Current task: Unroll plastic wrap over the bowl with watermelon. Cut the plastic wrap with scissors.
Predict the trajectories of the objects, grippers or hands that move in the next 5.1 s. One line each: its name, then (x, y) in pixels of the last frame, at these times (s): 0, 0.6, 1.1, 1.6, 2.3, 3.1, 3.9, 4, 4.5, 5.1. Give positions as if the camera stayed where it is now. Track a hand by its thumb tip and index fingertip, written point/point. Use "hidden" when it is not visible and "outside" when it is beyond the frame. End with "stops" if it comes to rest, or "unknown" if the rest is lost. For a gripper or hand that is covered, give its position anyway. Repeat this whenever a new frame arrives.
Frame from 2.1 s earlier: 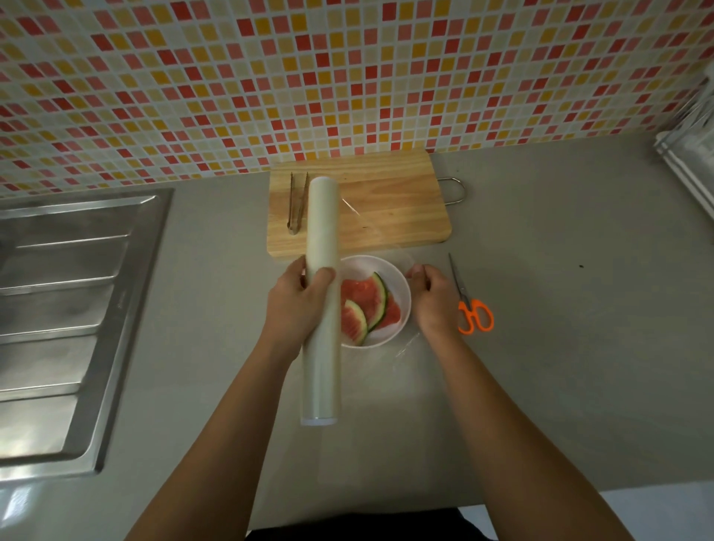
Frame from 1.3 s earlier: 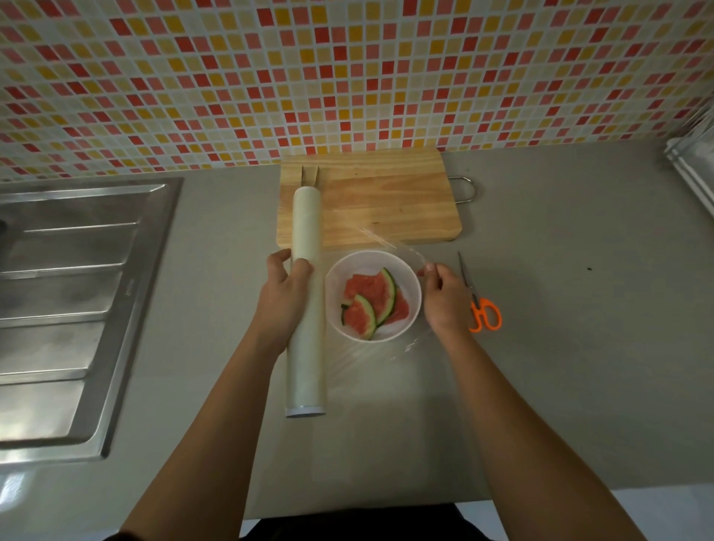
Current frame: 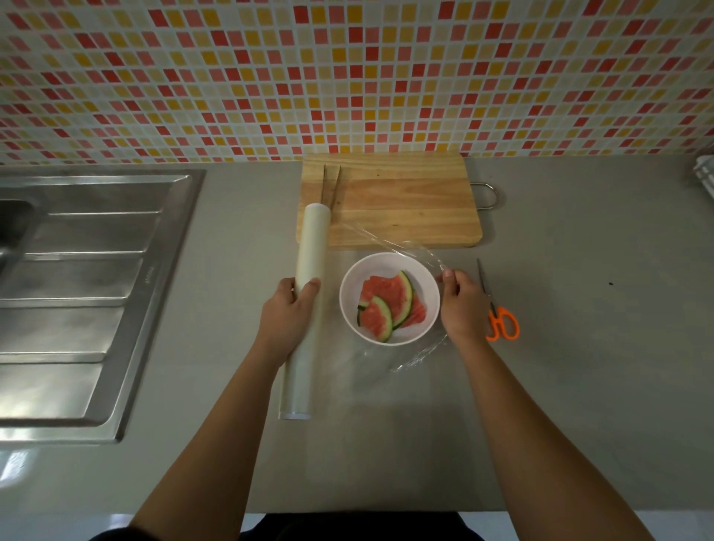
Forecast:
roll of plastic wrap: (307, 307) (310, 314) (313, 313) (314, 314) (315, 315) (314, 314) (317, 314) (317, 318) (318, 316) (320, 312)
orange-handled scissors: (492, 307) (492, 307) (492, 307) (492, 307) (488, 310) (505, 287) (355, 459) (351, 474) (336, 493) (336, 465)
left hand: (315, 279)/(303, 284) (322, 288)/(303, 295) (320, 302)/(306, 301) (320, 319)/(308, 306) (320, 329)/(309, 338) (319, 325)/(308, 333) (322, 322)/(311, 331) (322, 325)/(312, 333) (325, 327)/(315, 331) (326, 326)/(318, 331)
right hand: (452, 270)/(442, 282) (450, 270)/(442, 283) (449, 269)/(440, 283) (448, 270)/(441, 285) (493, 284)/(490, 290) (507, 302)/(508, 287) (340, 487)/(339, 463) (333, 504)/(333, 478) (319, 521)/(323, 498) (313, 489)/(322, 470)

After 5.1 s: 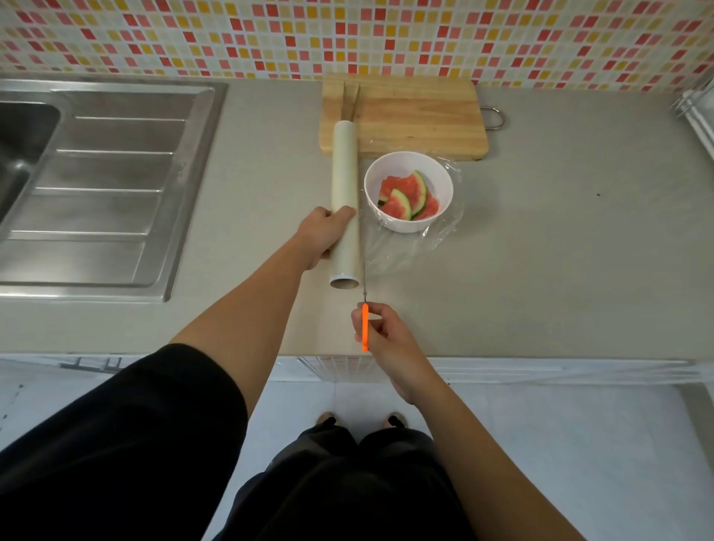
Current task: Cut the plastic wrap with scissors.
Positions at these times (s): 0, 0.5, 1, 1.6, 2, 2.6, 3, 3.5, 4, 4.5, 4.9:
orange-handled scissors: (365, 301) (363, 319) (359, 291) (358, 296) (357, 290) (359, 279) (361, 267) (362, 258) (362, 244) (359, 230) (357, 217)
right hand: (348, 312)/(353, 308) (347, 327)/(350, 325) (342, 300)/(346, 302) (342, 308)/(348, 309) (341, 299)/(345, 303) (343, 288)/(348, 292) (345, 276)/(351, 280) (346, 267)/(352, 269) (347, 250)/(350, 254) (344, 233)/(346, 242) (343, 217)/(348, 228)

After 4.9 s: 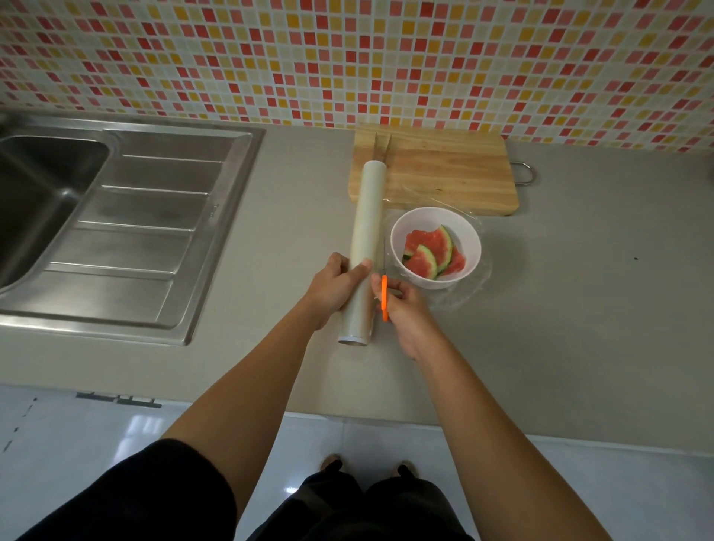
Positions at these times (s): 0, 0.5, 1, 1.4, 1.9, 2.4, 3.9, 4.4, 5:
orange-handled scissors: (384, 276) (384, 259) (379, 248) (379, 240) (376, 229) (376, 229) (385, 203) (386, 197) (387, 197)
left hand: (368, 259)/(355, 272) (367, 259)/(353, 273) (362, 261)/(348, 275) (358, 262)/(345, 275) (355, 260)/(345, 274) (355, 260)/(347, 273) (355, 262)/(350, 277) (351, 264)/(347, 277) (342, 264)/(341, 275)
right hand: (369, 274)/(373, 282) (367, 256)/(366, 267) (363, 239)/(368, 262) (365, 229)/(367, 249) (362, 217)/(363, 245) (362, 216)/(368, 246) (368, 188)/(374, 220) (370, 182)/(375, 213) (370, 184)/(377, 212)

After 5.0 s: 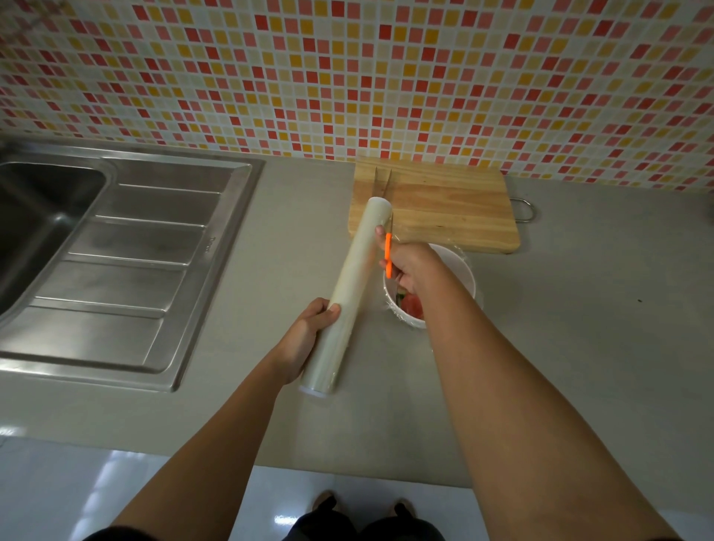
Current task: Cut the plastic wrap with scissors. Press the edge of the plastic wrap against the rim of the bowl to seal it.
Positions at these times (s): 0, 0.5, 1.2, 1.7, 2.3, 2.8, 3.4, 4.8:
roll of plastic wrap: (350, 292) (344, 293) (335, 277) (336, 280) (331, 281) (281, 267) (263, 283) (259, 286)
orange-handled scissors: (388, 236) (396, 236) (382, 242) (382, 229) (384, 227) (330, 263) (307, 298) (307, 297)
clear sheet of plastic wrap: (447, 276) (447, 276) (447, 276) (447, 276) (447, 276) (447, 276) (447, 276) (431, 287)
left hand: (340, 307)/(340, 319) (333, 310)/(335, 319) (325, 292)/(332, 303) (325, 297)/(333, 306) (321, 296)/(328, 306) (282, 281)/(265, 280) (273, 299)/(246, 297) (391, 224)/(396, 250)
right hand: (371, 224)/(378, 251) (380, 221)/(384, 249) (364, 238)/(374, 267) (361, 220)/(374, 249) (363, 217)/(372, 248) (320, 270)/(328, 279) (305, 301)/(312, 301) (469, 234)/(452, 276)

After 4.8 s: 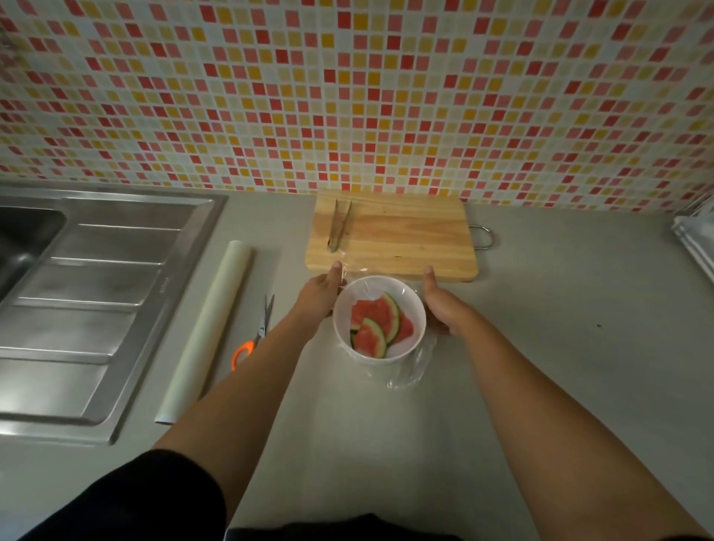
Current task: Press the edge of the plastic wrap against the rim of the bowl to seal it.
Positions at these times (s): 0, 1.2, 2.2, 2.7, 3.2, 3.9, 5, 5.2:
left hand: (340, 260)/(349, 285) (339, 270)/(334, 288) (327, 286)/(333, 296) (340, 302)/(338, 308) (327, 284)/(320, 302) (332, 294)/(336, 291) (335, 269)/(358, 297) (340, 279)/(351, 304)
right hand: (420, 266)/(407, 308) (410, 259)/(407, 266) (403, 270)/(400, 270) (402, 278)/(398, 282) (402, 275)/(402, 284) (404, 272)/(401, 277) (402, 276)/(399, 279) (400, 276)/(397, 280)

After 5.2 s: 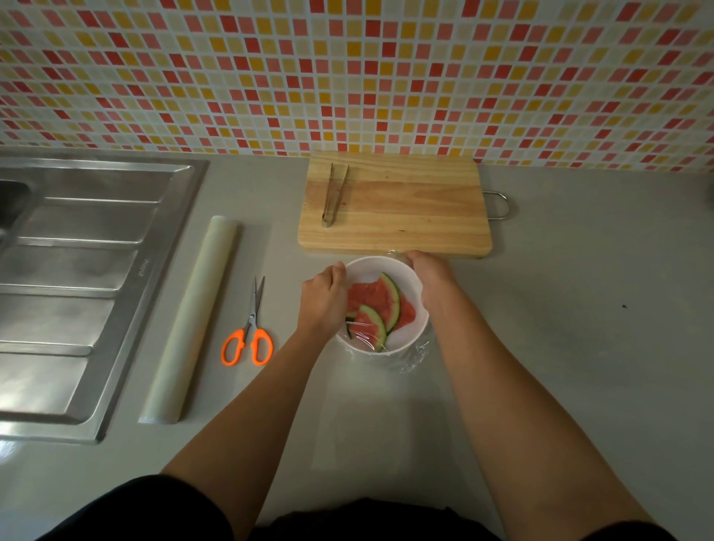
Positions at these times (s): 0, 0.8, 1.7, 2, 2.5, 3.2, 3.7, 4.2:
left hand: (335, 261)/(349, 287) (333, 266)/(344, 288) (332, 267)/(345, 290) (333, 267)/(344, 290) (334, 267)/(345, 291) (329, 273)/(342, 284) (325, 268)/(346, 276) (325, 255)/(362, 266)
right hand: (403, 254)/(400, 259) (374, 255)/(368, 249) (378, 240)/(409, 287) (384, 244)/(385, 272) (391, 243)/(399, 281) (408, 259)/(408, 255) (440, 237)/(434, 261) (435, 279)/(425, 286)

